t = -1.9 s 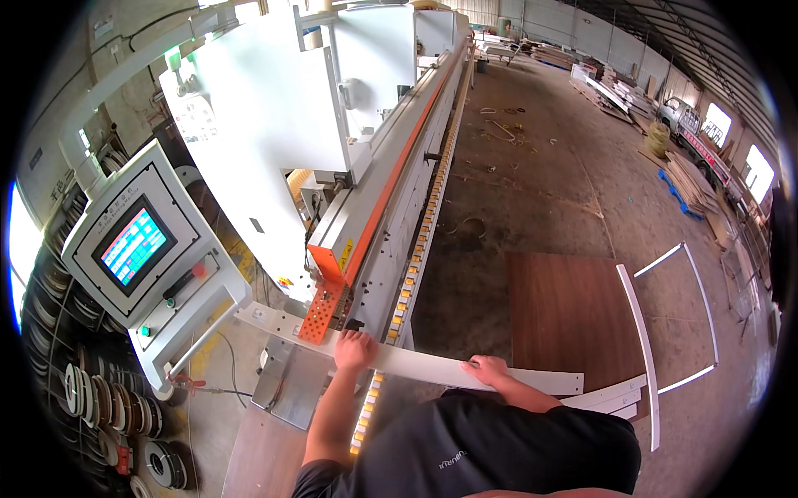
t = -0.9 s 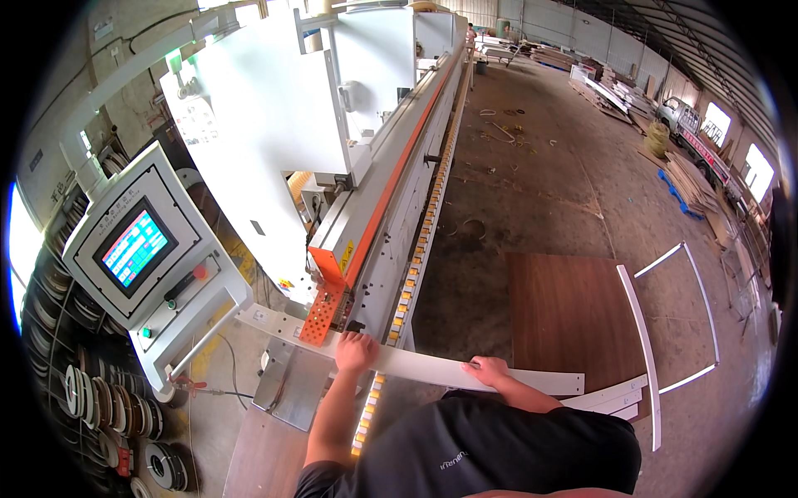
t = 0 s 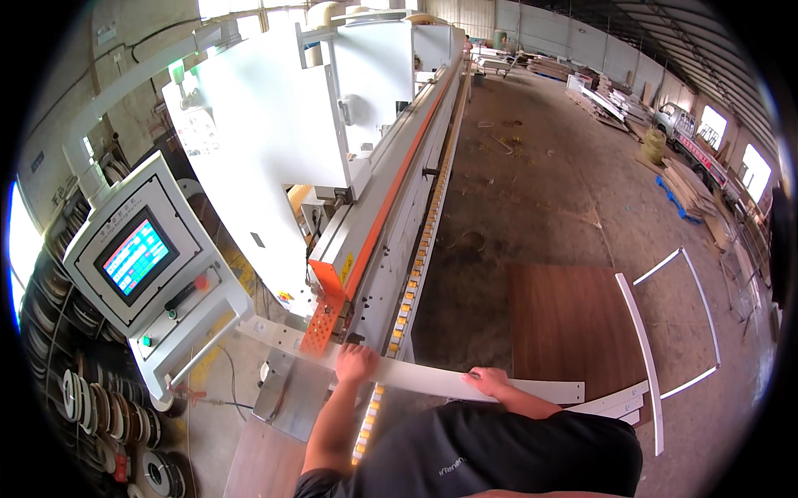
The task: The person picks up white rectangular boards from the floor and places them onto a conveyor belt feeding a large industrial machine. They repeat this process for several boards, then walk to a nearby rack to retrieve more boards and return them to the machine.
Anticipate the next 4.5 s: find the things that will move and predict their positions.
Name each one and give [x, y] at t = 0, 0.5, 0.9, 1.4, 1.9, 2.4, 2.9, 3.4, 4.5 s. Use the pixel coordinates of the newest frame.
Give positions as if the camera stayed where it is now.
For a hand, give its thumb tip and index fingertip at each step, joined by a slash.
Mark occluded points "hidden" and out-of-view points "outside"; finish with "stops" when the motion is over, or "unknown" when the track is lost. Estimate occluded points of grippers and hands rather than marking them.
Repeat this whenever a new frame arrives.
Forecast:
long white board: [258, 329] [258, 329] [254, 331] [266, 332] [261, 328] [253, 323] [274, 334] [343, 355] [344, 344]
long white board: [426, 380] [426, 380] [425, 379] [411, 372] [426, 374] [416, 374] [423, 374] [460, 384] [454, 374]
left hand: [373, 352]/[368, 356] [372, 354]/[367, 357] [369, 353]/[366, 352] [223, 294]/[214, 284] [159, 267]/[145, 257] [274, 338]/[266, 326] [363, 392]/[347, 390] [372, 365]/[352, 368] [371, 361]/[350, 363]
right hand: [464, 376]/[471, 375] [463, 377]/[472, 375] [462, 375]/[471, 374] [470, 373]/[480, 374] [475, 380]/[482, 371] [427, 370]/[438, 366] [440, 376]/[454, 371] [506, 386]/[511, 386] [504, 375]/[506, 380]

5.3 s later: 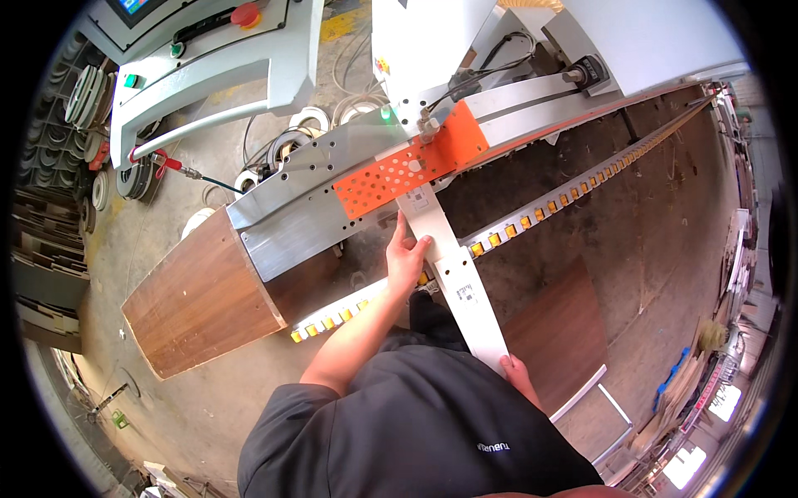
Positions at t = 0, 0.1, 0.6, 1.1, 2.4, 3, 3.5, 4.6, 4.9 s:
long white board: [425, 215] [430, 214] [466, 185] [668, 205] stops
long white board: [479, 324] [484, 322] [515, 290] [552, 275] [451, 277] [457, 279] [495, 280] [659, 210] [659, 210]
left hand: [427, 240]/[399, 213] [435, 236]/[407, 209] [482, 203]/[460, 177] [518, 278]/[513, 263] [405, 247]/[377, 217] [423, 239]/[395, 212] [471, 210]/[445, 184] [387, 337]/[389, 332] [371, 356]/[371, 350]
right hand: [503, 357]/[497, 357] [509, 353]/[503, 353] [547, 321]/[548, 328] [575, 312]/[575, 321] [482, 349]/[480, 353] [496, 345]/[489, 348] [530, 317]/[525, 324] [391, 417]/[383, 417] [419, 402]/[406, 406]

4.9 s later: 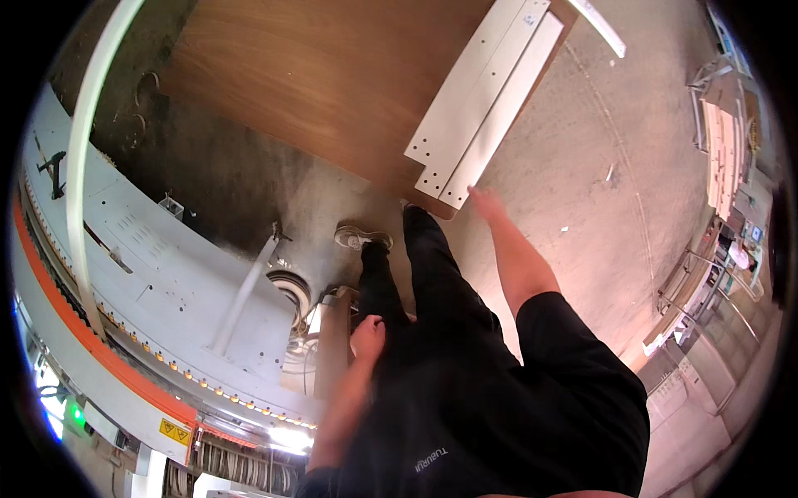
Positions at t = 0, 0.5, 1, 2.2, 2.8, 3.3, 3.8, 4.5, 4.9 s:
long white board: [505, 112] [515, 116] [540, 117] [276, 356] [261, 358] [225, 331] [172, 310] [88, 234] [88, 234]
left hand: [382, 323]/[379, 319] [396, 324]/[392, 321] [416, 293]/[411, 284] [255, 396]/[256, 402] [250, 401]/[255, 402] [218, 388]/[224, 389] [193, 369]/[188, 368] [370, 324]/[368, 318] [387, 325]/[384, 322]
right hand: [467, 188]/[484, 190] [491, 166]/[490, 174] [531, 145]/[519, 152] [345, 266]/[366, 231] [287, 295]/[306, 273] [234, 262]/[251, 237] [179, 301]/[163, 292] [432, 194]/[455, 193] [425, 171]/[459, 171]

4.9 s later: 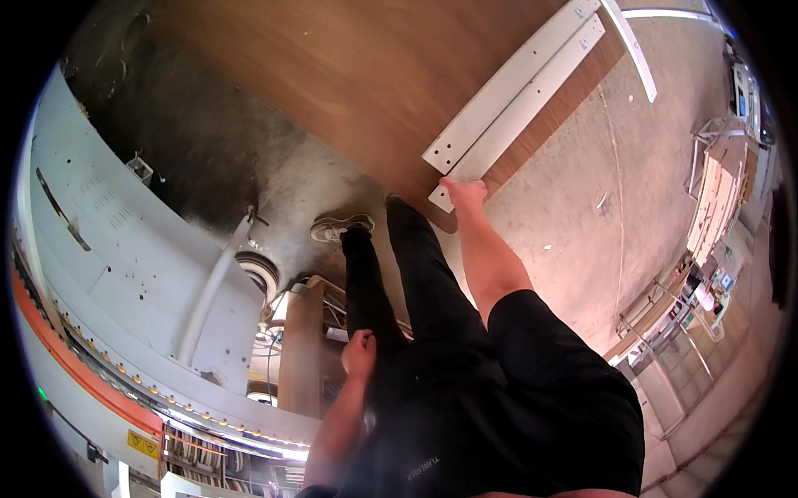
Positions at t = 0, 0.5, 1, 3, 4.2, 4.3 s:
long white board with holes: [521, 112] [524, 94] [576, 94] [267, 310] [215, 248] [193, 242]
long white board with holes: [509, 82] [520, 67] [561, 75] [230, 486] [189, 486] [179, 488]
left hand: [374, 339]/[371, 335] [373, 335]/[369, 331] [376, 329]/[373, 320] [244, 409]/[240, 405] [187, 402]/[192, 396] [174, 393]/[180, 389]
right hand: [442, 180]/[475, 186] [450, 130]/[488, 150] [509, 186]/[539, 192] [284, 335]/[307, 300] [195, 299]/[209, 260] [170, 292]/[179, 254]

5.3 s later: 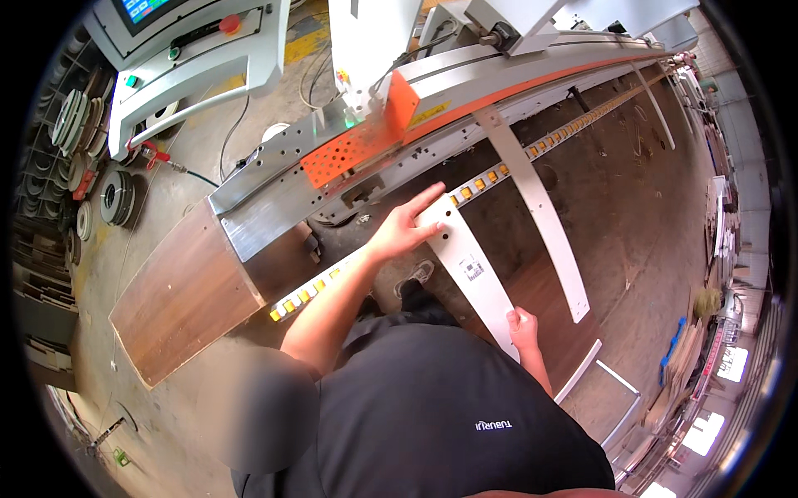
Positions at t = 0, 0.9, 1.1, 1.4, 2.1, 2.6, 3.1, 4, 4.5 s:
long white board with holes: [483, 286] [407, 259] [407, 255] [409, 253] [467, 238] [556, 261] [556, 261] [556, 261] hidden
left hand: [443, 226]/[438, 185] [368, 205]/[368, 205] [378, 219]/[350, 198] [375, 216]/[348, 195] [425, 184]/[400, 164] [431, 277]/[433, 272] [360, 318]/[361, 314] [414, 453]/[413, 449] [451, 464]/[449, 461]
right hand: [508, 310]/[517, 322] [458, 317]/[464, 328] [455, 306]/[457, 317] [454, 298]/[454, 307] [491, 265]/[488, 274] [476, 322]/[484, 313] [370, 417]/[354, 402] [321, 448]/[317, 442] [321, 476]/[314, 470]

